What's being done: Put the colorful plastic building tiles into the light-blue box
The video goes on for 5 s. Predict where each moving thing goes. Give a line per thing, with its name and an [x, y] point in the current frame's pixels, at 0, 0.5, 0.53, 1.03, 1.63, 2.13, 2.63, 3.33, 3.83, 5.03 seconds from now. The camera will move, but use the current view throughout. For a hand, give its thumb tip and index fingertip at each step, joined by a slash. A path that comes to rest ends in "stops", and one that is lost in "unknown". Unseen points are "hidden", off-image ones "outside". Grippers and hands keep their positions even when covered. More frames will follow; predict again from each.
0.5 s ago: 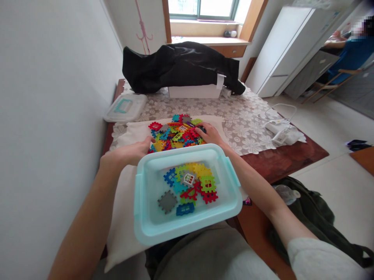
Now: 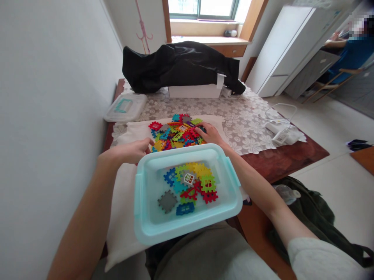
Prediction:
bunch of light-blue and red tiles: hidden hidden hidden [150, 147] [137, 138] [145, 138] [184, 175] [198, 202] stops
bunch of red, teal and green tiles: hidden hidden hidden hidden hidden hidden hidden [201, 131] [214, 130] [197, 173]
right hand: [195, 128]/[194, 127] [195, 128]/[194, 127] [195, 128]/[194, 127] [195, 128]/[194, 127] [195, 128]/[194, 127] [195, 129]/[194, 127] [196, 128]/[195, 126] [197, 125]/[200, 131] [215, 118]/[211, 124] [194, 135]/[195, 125]

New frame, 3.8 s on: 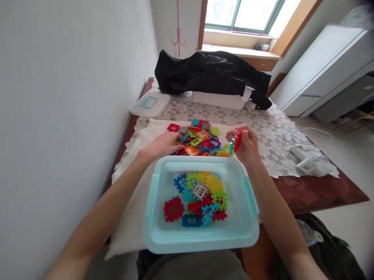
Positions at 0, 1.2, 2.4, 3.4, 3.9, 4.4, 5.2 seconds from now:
bunch of red, teal and green tiles: [236, 142] [212, 183] stops
bunch of teal and red tiles: hidden [176, 141] [203, 160] [180, 201] [180, 201] [180, 201] hidden
bunch of purple and green window tiles: hidden hidden [220, 141] [218, 141] [218, 141] [234, 138] [200, 199]
left hand: [184, 147]/[182, 141] [177, 144]/[180, 137] [199, 162]/[206, 161] [174, 146]/[173, 138] [179, 151]/[176, 142] unknown
right hand: [243, 131]/[234, 136] [211, 143]/[213, 132] [217, 138]/[217, 133] [217, 140]/[214, 134] [215, 143]/[214, 133] [236, 134]/[239, 122] [215, 141]/[213, 140]

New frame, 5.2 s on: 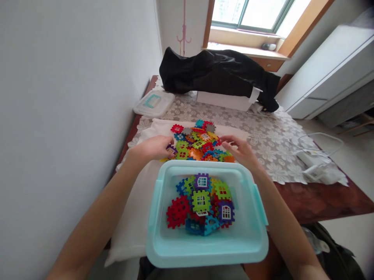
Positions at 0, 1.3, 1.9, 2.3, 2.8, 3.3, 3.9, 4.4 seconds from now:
bunch of purple and yellow window tiles: [171, 150] [192, 154] [185, 204] stops
red and blue tile pair: hidden [211, 149] [239, 138] [232, 172] [220, 185] stops
bunch of lime-green tiles: hidden hidden hidden hidden [182, 146] [181, 142] [179, 136] [199, 169]
left hand: [174, 156]/[173, 148] [202, 164]/[196, 149] [195, 148]/[190, 145] [190, 160]/[188, 143] [182, 156]/[186, 142] unknown
right hand: [221, 144]/[219, 142] [210, 149]/[211, 149] [240, 138]/[231, 141] [237, 168]/[232, 167] [218, 144]/[215, 139] [207, 151]/[200, 145] [216, 142]/[217, 140] [226, 138]/[228, 138]

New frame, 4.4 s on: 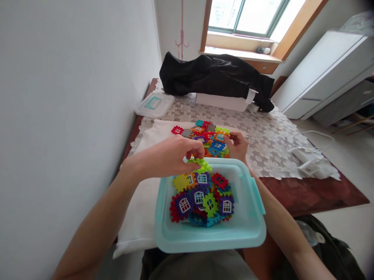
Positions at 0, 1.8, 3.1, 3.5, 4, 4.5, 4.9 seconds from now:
bunch of lime-green tiles: [200, 165] [206, 196] stops
bunch of blue and orange tiles: [218, 145] [225, 187] stops
bunch of orange tiles: hidden [185, 147] [201, 171] [182, 193] stops
bunch of purple, orange and red tiles: hidden hidden hidden [205, 152] [209, 151] [222, 141] [244, 144]
left hand: [199, 166]/[199, 165] [191, 157]/[188, 152] [214, 179]/[210, 167] [205, 148]/[200, 147] [193, 162]/[196, 152] [193, 166]/[197, 152] [192, 160]/[188, 156]
right hand: [224, 137]/[226, 137] [208, 149]/[208, 143] unknown

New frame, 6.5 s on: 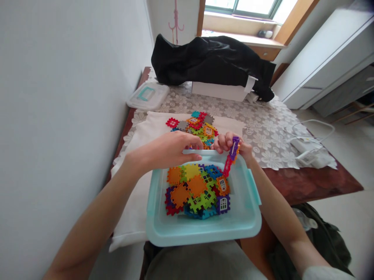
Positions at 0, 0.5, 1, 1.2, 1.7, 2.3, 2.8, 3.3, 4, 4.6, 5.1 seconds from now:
bunch of purple, orange and red tiles: [233, 154] [222, 156] [213, 170] stops
purple window tile: hidden hidden hidden hidden [183, 143] [179, 137] [174, 134] [175, 132] [179, 131] [177, 133] [175, 133]
yellow and blue tile pair: hidden hidden hidden hidden hidden hidden [214, 134] [214, 134] [215, 136] [218, 140] [229, 131]
left hand: [203, 159]/[203, 153] [193, 139]/[191, 138] [188, 154]/[194, 133] [190, 149]/[194, 138] [188, 148]/[184, 126] [185, 142]/[180, 123] [179, 139]/[182, 126] [181, 137]/[181, 129] [183, 129]/[187, 124] [177, 131]/[180, 130] [172, 134]/[174, 130]
right hand: [236, 143]/[231, 147] [231, 145]/[220, 151] [209, 137]/[210, 127] [206, 143]/[209, 128] [207, 142]/[208, 127] [209, 140]/[210, 128] [211, 138]/[210, 127] [212, 138]/[215, 123] [209, 139]/[208, 132] [214, 137]/[210, 136] [236, 125]/[235, 124]

